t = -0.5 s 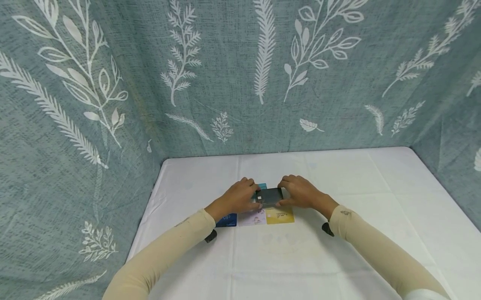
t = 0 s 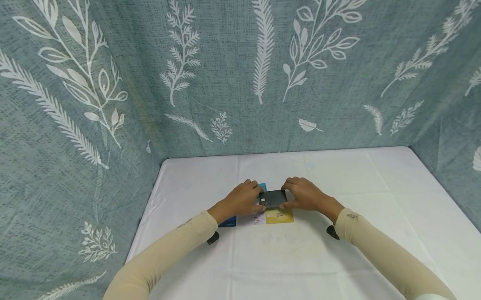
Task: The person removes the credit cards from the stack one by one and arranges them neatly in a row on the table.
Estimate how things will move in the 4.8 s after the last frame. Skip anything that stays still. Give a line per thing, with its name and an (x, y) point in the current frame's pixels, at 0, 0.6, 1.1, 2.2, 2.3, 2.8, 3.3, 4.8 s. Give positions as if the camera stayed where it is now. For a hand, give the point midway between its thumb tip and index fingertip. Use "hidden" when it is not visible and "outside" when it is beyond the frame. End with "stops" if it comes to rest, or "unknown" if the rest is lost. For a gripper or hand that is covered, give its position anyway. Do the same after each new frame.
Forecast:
black credit card: (273, 198) (276, 200) (279, 202) (284, 203) (284, 203) (287, 204) (289, 206) (297, 208)
left hand: (254, 199) (257, 201) (260, 202) (264, 204) (265, 204) (267, 205) (269, 205) (277, 207)
right hand: (271, 197) (273, 200) (277, 201) (281, 202) (281, 202) (284, 203) (286, 204) (294, 207)

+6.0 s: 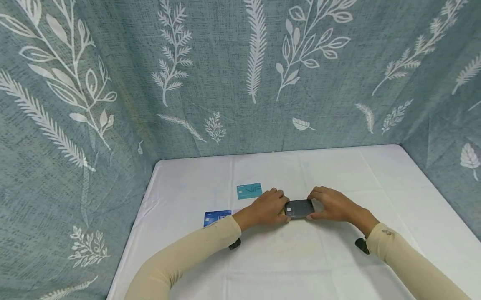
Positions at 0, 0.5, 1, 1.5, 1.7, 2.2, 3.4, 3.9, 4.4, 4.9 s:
left hand: (278, 208) (280, 208) (282, 209) (281, 210) (281, 210) (281, 210) (281, 210) (278, 206) (264, 198) (247, 196)
right hand: (296, 207) (298, 207) (300, 208) (299, 209) (299, 209) (299, 210) (299, 210) (297, 206) (282, 200) (264, 195)

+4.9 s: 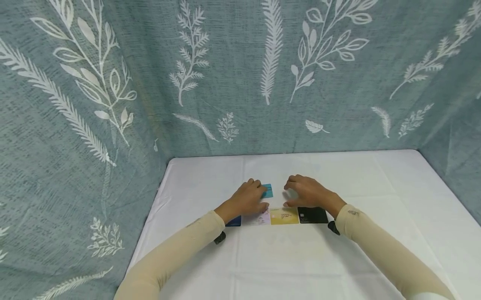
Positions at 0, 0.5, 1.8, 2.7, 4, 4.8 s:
left hand: (257, 196) (247, 191) (242, 191) (243, 191) (243, 192) (248, 191)
right hand: (274, 196) (263, 192) (258, 191) (258, 191) (257, 191) (262, 191)

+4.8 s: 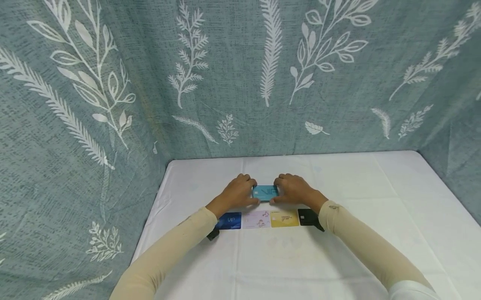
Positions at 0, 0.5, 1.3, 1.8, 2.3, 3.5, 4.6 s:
turquoise VIP card: (265, 193) (270, 193) (279, 193) (285, 192) (289, 194) (301, 198) (314, 201)
left hand: (248, 192) (253, 192) (261, 192) (267, 191) (271, 192) (282, 197) (293, 200)
right hand: (262, 193) (267, 193) (276, 193) (282, 193) (286, 194) (297, 198) (310, 202)

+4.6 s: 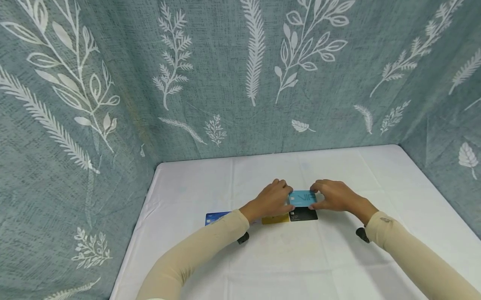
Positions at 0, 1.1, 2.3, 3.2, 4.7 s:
turquoise VIP card: (302, 198) (313, 201) (327, 204) (332, 207) hidden
left hand: (282, 198) (291, 201) (304, 204) (308, 207) unknown
right hand: (298, 199) (310, 201) (323, 205) (328, 208) unknown

